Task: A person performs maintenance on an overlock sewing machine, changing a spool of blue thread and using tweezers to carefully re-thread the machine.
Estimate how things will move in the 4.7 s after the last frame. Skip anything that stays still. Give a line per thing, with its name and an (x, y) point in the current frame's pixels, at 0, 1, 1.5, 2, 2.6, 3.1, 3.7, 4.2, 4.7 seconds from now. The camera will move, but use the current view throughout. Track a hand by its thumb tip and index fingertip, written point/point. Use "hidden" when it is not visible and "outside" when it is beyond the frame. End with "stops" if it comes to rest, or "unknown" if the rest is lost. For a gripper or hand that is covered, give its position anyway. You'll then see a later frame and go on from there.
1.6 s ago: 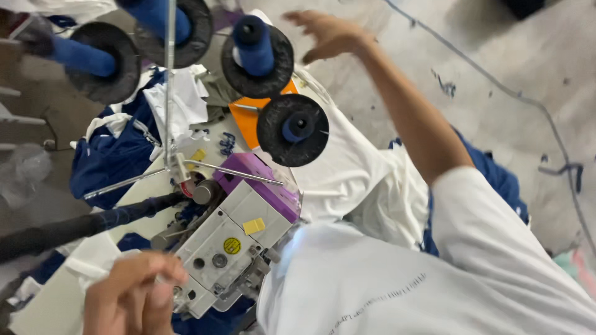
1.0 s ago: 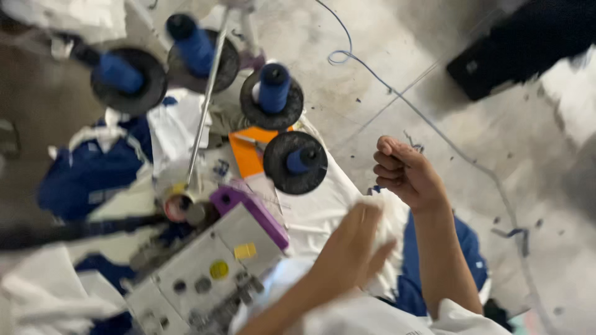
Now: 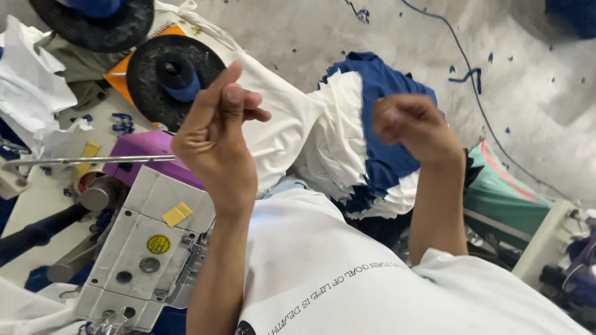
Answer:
strand of blue thread: (312, 104) (316, 106) (319, 108) (324, 105) (347, 84) hidden hidden hidden hidden
left hand: (236, 95)/(236, 74) (379, 136)/(365, 151) (327, 108)/(314, 145) (322, 103)/(337, 110) (351, 113)/(365, 84) unknown
right hand: (390, 118)/(381, 130) (375, 181)/(363, 59) (327, 117)/(324, 115) (326, 109)/(318, 115) (336, 97)/(333, 95) outside unknown

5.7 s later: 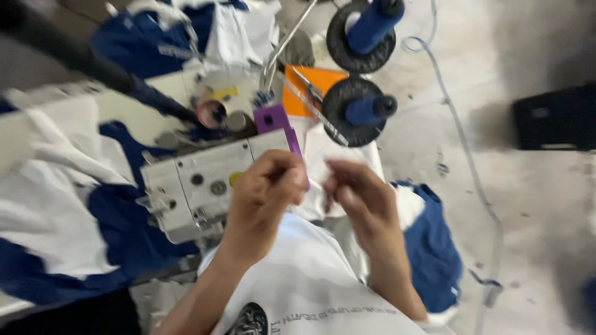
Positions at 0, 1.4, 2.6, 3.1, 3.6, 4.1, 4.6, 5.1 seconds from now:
strand of blue thread: hidden (286, 83) (214, 231) (221, 207) (229, 206) (229, 206) (226, 215) (202, 260)
left hand: (296, 171)/(300, 179) (297, 97)/(301, 91) (206, 235)/(212, 235) (234, 225)/(241, 223) (232, 218)/(240, 214) (232, 217)/(239, 219) (229, 218)/(236, 222) (192, 276)/(191, 277)
right hand: (341, 197)/(335, 171) (281, 81)/(280, 83) (226, 237)/(227, 233) (222, 207)/(222, 207) (228, 207)/(228, 206) (230, 207)/(228, 207) (229, 215)/(224, 208) (291, 265)/(289, 260)

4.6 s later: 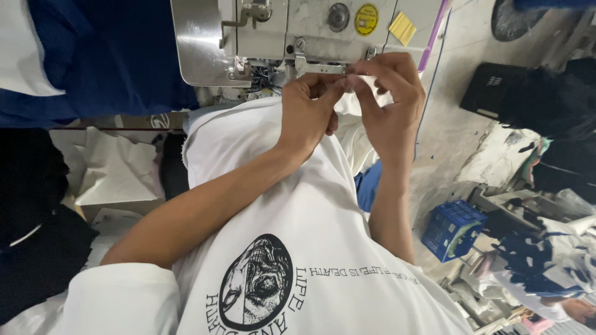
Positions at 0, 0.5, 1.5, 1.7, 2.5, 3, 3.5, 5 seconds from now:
metal tweezers: hidden hidden (342, 93) (352, 87) (403, 113) (435, 161) (434, 150) (444, 77)
strand of blue thread: (347, 80) (301, 130) (355, 90) (350, 89) (333, 88) (389, 109) (396, 96) (406, 16)
left hand: (349, 84)/(346, 94) (289, 148)/(284, 148) (341, 114)/(340, 112) (332, 111)/(331, 105) (321, 101)/(321, 98) (376, 130)/(383, 122) (386, 121)/(393, 116) (373, 21)/(383, 33)
right hand: (357, 81)/(360, 67) (344, 161)/(337, 155) (352, 96)/(363, 104) (348, 89)/(353, 100) (398, 119)/(398, 120) (416, 159)/(422, 158) (424, 139)/(438, 144) (429, 44)/(448, 64)

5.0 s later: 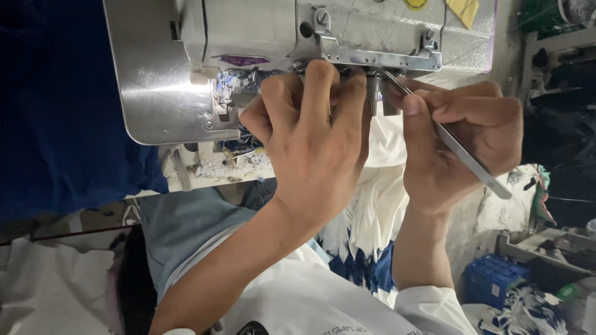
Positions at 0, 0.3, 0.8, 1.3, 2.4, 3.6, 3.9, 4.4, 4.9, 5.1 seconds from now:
metal tweezers: (449, 138) (443, 139) (434, 138) (432, 140) (426, 146) (461, 136) (448, 151) (444, 160) (406, 172) (410, 167)
strand of blue thread: (377, 74) (376, 76) (374, 76) (372, 77) (367, 83) (380, 153) (366, 135) (372, 148) (346, 152) (337, 155)
left hand: (337, 86)/(353, 98) (346, 86)/(359, 89) (348, 87)/(360, 88) (348, 89)/(359, 87) (346, 99)/(356, 103) (375, 201)/(380, 208) (353, 194)/(351, 186) (357, 197)/(352, 208) (337, 191)/(338, 189) (327, 187)/(328, 183)
right hand: (416, 102)/(447, 121) (416, 105)/(447, 124) (410, 112)/(443, 128) (410, 113)/(442, 132) (404, 115)/(436, 134) (430, 99)/(456, 117) (429, 110)/(451, 136) (420, 114)/(439, 141) (400, 128)/(406, 155) (401, 129)/(402, 160)

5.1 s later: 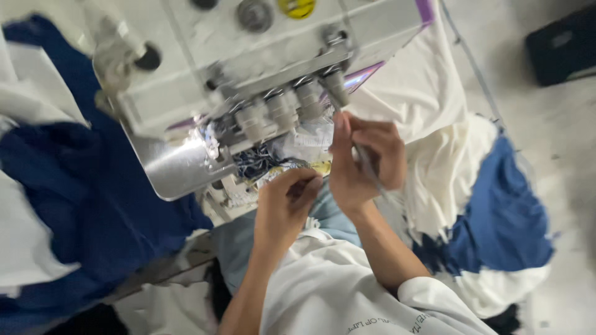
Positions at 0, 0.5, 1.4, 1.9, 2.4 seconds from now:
metal tweezers: (360, 149) (388, 140) (354, 152) (316, 158) hidden
strand of blue thread: (321, 154) (305, 160) (308, 165) hidden hidden
left hand: (320, 186)/(323, 182) (314, 194)/(315, 195) (313, 193)/(317, 194) (216, 258)/(221, 250) (222, 280)/(225, 273)
right hand: (339, 117)/(350, 146) (365, 125)/(388, 135) (331, 123)/(344, 144) (303, 156)/(313, 156) (347, 16)/(405, 67)

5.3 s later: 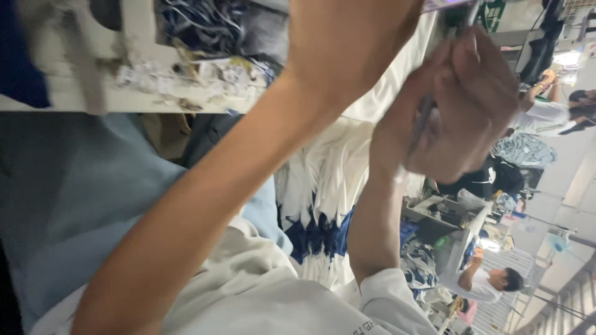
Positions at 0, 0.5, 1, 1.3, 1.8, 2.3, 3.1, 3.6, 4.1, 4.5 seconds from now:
metal tweezers: (425, 114) (387, 91) (415, 48) (412, 31) (412, 36) (409, 108) (413, 69) (427, 53) (428, 51) (431, 47)
right hand: (453, 44)/(445, 74) (415, 89)/(401, 98) (415, 22)/(429, 37) outside/(410, 39) (403, 7)/(410, 41) (401, 96)/(405, 106) (407, 48)/(417, 57) (431, 30)/(431, 46) (436, 20)/(432, 35) (444, 15)/(437, 31)

